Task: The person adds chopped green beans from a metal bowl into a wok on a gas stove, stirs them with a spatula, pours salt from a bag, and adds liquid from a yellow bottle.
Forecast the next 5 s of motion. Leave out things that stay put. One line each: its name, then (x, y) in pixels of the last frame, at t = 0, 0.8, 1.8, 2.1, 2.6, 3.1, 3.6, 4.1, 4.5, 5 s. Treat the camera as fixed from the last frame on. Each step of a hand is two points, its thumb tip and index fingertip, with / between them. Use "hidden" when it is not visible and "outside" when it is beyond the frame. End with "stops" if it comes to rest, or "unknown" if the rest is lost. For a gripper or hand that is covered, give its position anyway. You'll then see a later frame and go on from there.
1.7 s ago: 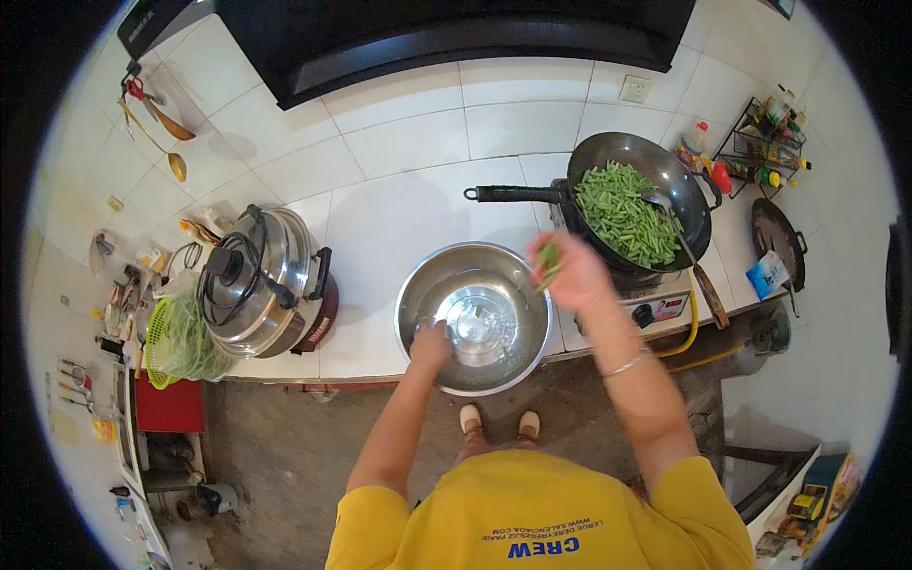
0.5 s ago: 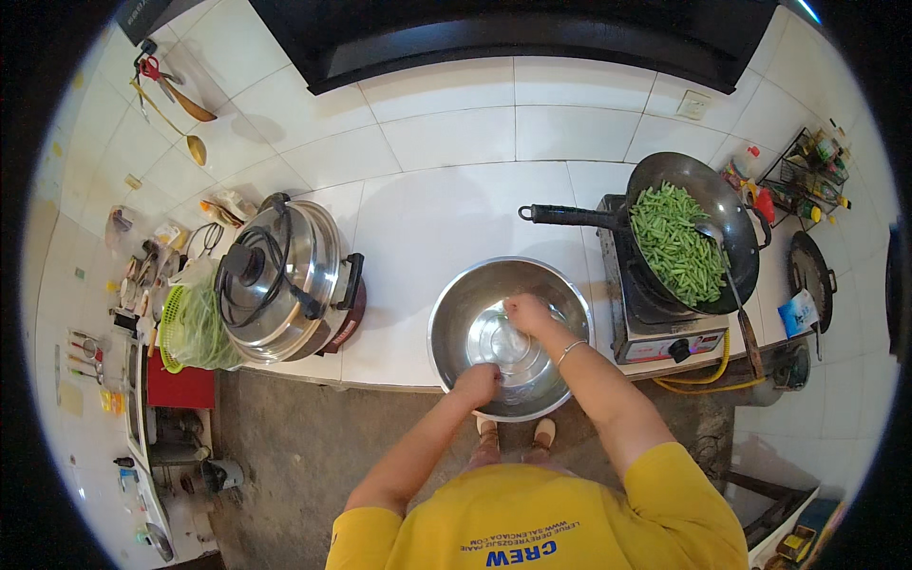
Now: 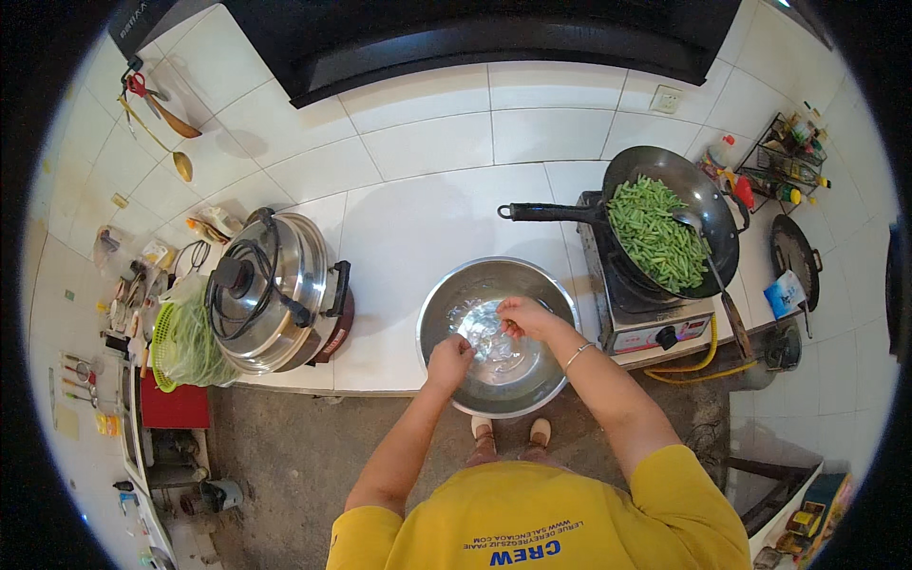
metal ladle with wooden handle: (714, 274) (714, 274) (714, 274) (714, 274) (722, 260) (733, 310) (744, 238) (726, 219) (694, 238) (729, 291)
left hand: (475, 351)/(468, 350) (528, 340)/(529, 335) (460, 330)/(462, 314) (503, 331)/(508, 308) (523, 351)/(515, 329) (514, 375)/(505, 352) (518, 363)/(507, 337) (545, 244)/(543, 211) (526, 228)/(525, 197) (538, 220)/(537, 197)
right hand: (495, 318)/(493, 318) (564, 294)/(555, 300) (687, 209)/(680, 197) (768, 201)/(756, 180) (741, 305)/(741, 287) (776, 348)/(766, 331) (765, 292)/(759, 276) (749, 261)/(742, 249) (738, 285)/(725, 264) (770, 328)/(763, 321)

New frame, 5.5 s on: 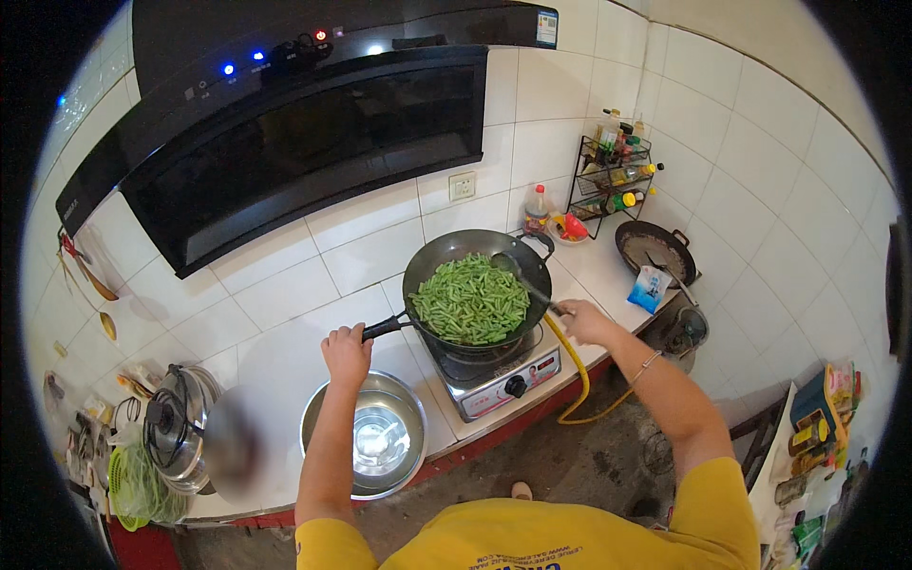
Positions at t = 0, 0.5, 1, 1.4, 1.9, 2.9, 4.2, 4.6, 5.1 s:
metal ladle with wooden handle: (534, 291) (520, 271) (493, 307) (558, 319) (543, 265) (485, 303) (541, 272) (522, 280) (503, 267)
left hand: (368, 344)/(360, 327) (358, 351)/(356, 331) (359, 355)/(356, 332) (366, 351)/(360, 330) (360, 357)/(353, 332) (357, 355)/(353, 335) (354, 356)/(343, 332) stops
right hand: (564, 319)/(554, 310) (546, 297)/(540, 289) (558, 325)/(534, 315) (614, 325)/(596, 322) (578, 296)/(567, 286) (544, 323)/(522, 314) (583, 282)/(567, 273) (560, 297)/(547, 287) (529, 286)/(516, 275)

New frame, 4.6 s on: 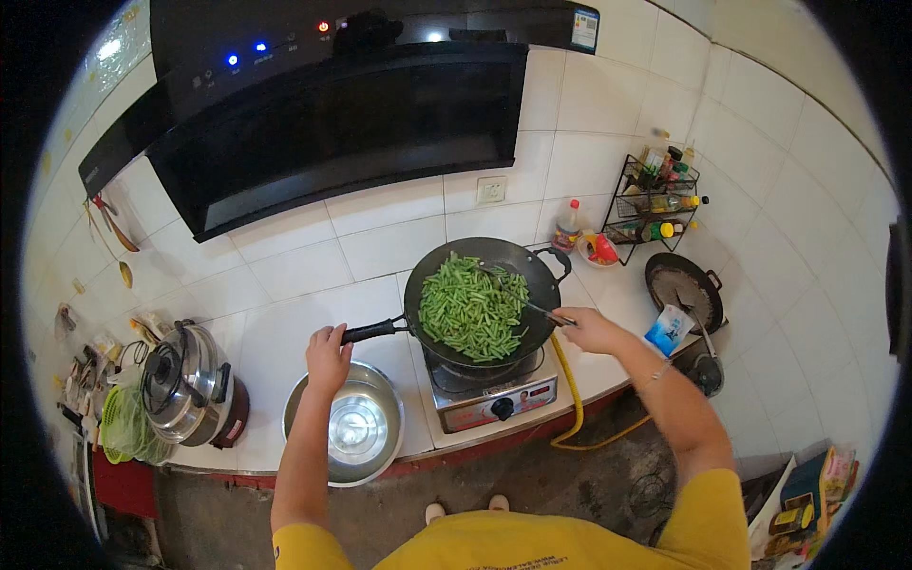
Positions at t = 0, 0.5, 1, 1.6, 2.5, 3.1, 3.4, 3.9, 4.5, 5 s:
metal ladle with wooden handle: (529, 304) (513, 286) (553, 319) (547, 305) (482, 305) (526, 362) (524, 319) (543, 307) (537, 305) (474, 316)
right hand: (569, 328)/(558, 314) (540, 309)/(530, 294) (628, 346)/(604, 335) (592, 337)/(580, 321) (527, 335)/(506, 319) (594, 381)/(572, 369) (575, 343)/(558, 336) (595, 328)/(578, 318) (576, 332)/(566, 317) (535, 344)/(511, 328)

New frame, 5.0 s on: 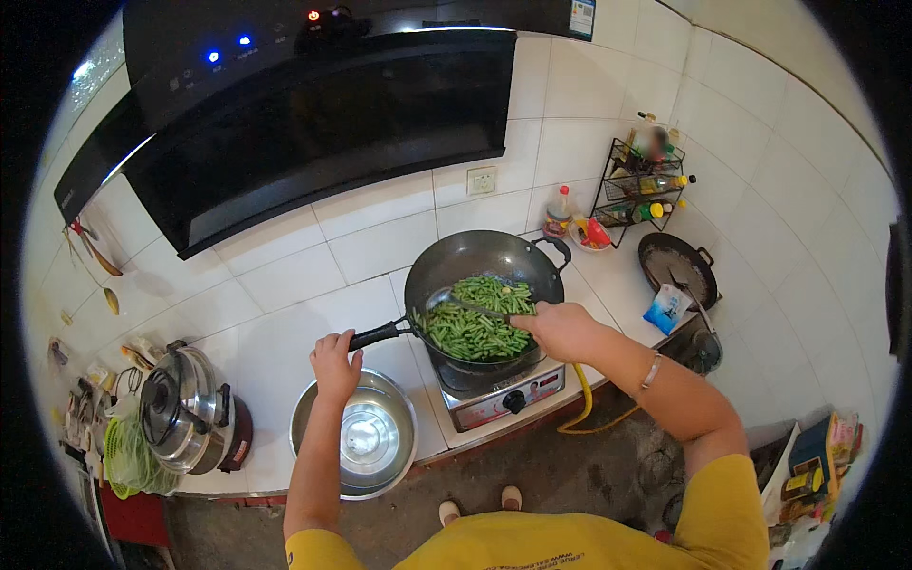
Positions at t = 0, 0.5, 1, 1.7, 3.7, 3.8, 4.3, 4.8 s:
metal ladle with wooden handle: (482, 311) (571, 330) (561, 342) stops
blue and white salt bag: (667, 308) (667, 308) (667, 308) (652, 316) (541, 249) (526, 257) (526, 246) (540, 248)
left hand: (359, 354)/(352, 332) (353, 350)/(351, 331) (401, 347)/(393, 315) (495, 352)/(485, 324) (473, 381)/(454, 360) (467, 383)/(448, 362) (458, 389)/(439, 367) (462, 400)/(443, 380)
right hand: (546, 335)/(521, 320) (636, 357)/(614, 341) (609, 357)/(602, 324) (662, 321)/(662, 323) (548, 227)/(560, 234) (533, 239)/(548, 242) (531, 227)/(544, 234) (542, 222)/(555, 229)

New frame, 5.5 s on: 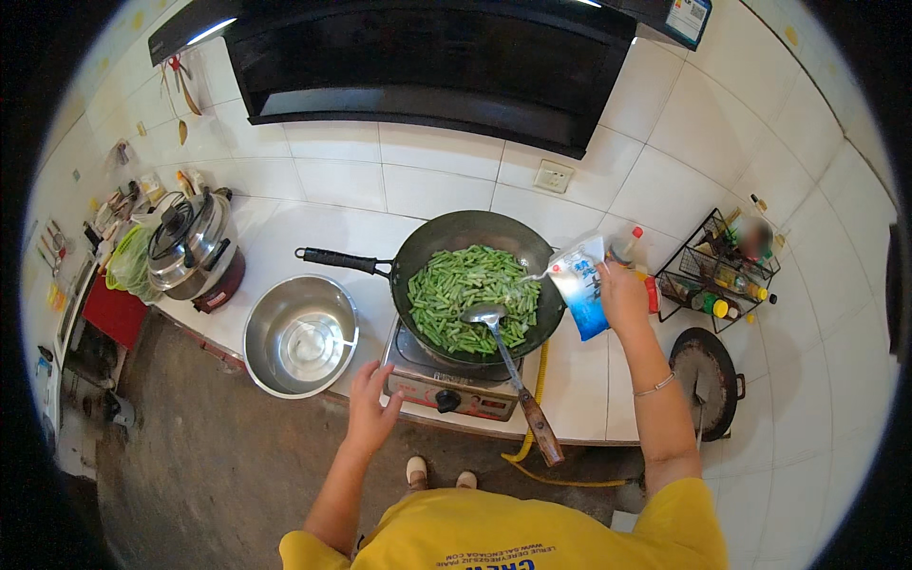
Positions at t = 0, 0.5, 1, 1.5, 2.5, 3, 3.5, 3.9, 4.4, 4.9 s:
metal ladle with wooden handle: (513, 373) (513, 373) (513, 373) (513, 373) (513, 373) (523, 352) (537, 313) (507, 340) (514, 329) (528, 331)
blue and white salt bag: (583, 286) (515, 278) (550, 263) (619, 320) (653, 390) stops
left hand: (398, 396)/(388, 367) (403, 400)/(390, 372) (396, 412)/(382, 384) (412, 395)/(406, 366) (505, 347)/(517, 314) (390, 326)/(391, 291) (369, 282)/(374, 256) (367, 281)/(373, 257) (359, 274)/(364, 256) (353, 276)/(356, 253)
right hand: (596, 266)/(605, 279) (530, 249)/(543, 262) (585, 254)/(574, 256) (651, 332)/(640, 326) (594, 400)/(601, 369) (565, 418)/(564, 378) (552, 357)/(553, 340) (549, 417)/(547, 379) (536, 398)/(538, 365) (546, 383)/(548, 361)

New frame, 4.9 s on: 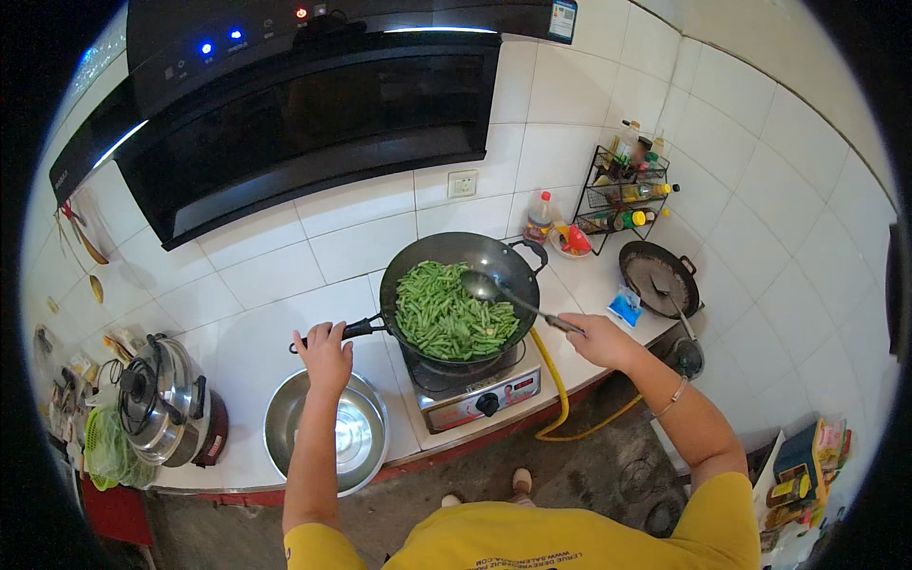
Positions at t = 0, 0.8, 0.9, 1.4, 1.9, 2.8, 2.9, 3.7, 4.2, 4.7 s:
metal ladle with wooden handle: (527, 306) (509, 325) (528, 319) (535, 328) (562, 332) (562, 332) (562, 332) (562, 332) (536, 329) (544, 279)
blue and white salt bag: (626, 306) (626, 306) (626, 306) (626, 306) (626, 306) (627, 300) (633, 300) (654, 308) stops
left hand: (347, 347)/(341, 324) (348, 345)/(343, 325) (349, 345)/(343, 325) (390, 336)/(385, 315) (554, 321)/(561, 288) (535, 354)/(532, 324) (536, 352)/(532, 323) (517, 353)/(508, 325) (441, 361)/(429, 331) (353, 352)/(342, 320)
right hand: (566, 334)/(555, 320) (580, 345)/(554, 333) (601, 341)/(577, 328) (586, 359)/(568, 344) (614, 320)/(609, 318) (638, 296)/(641, 297) (647, 298)/(650, 300) (670, 309)/(675, 303) (585, 372)/(572, 346) (576, 308)/(563, 286)

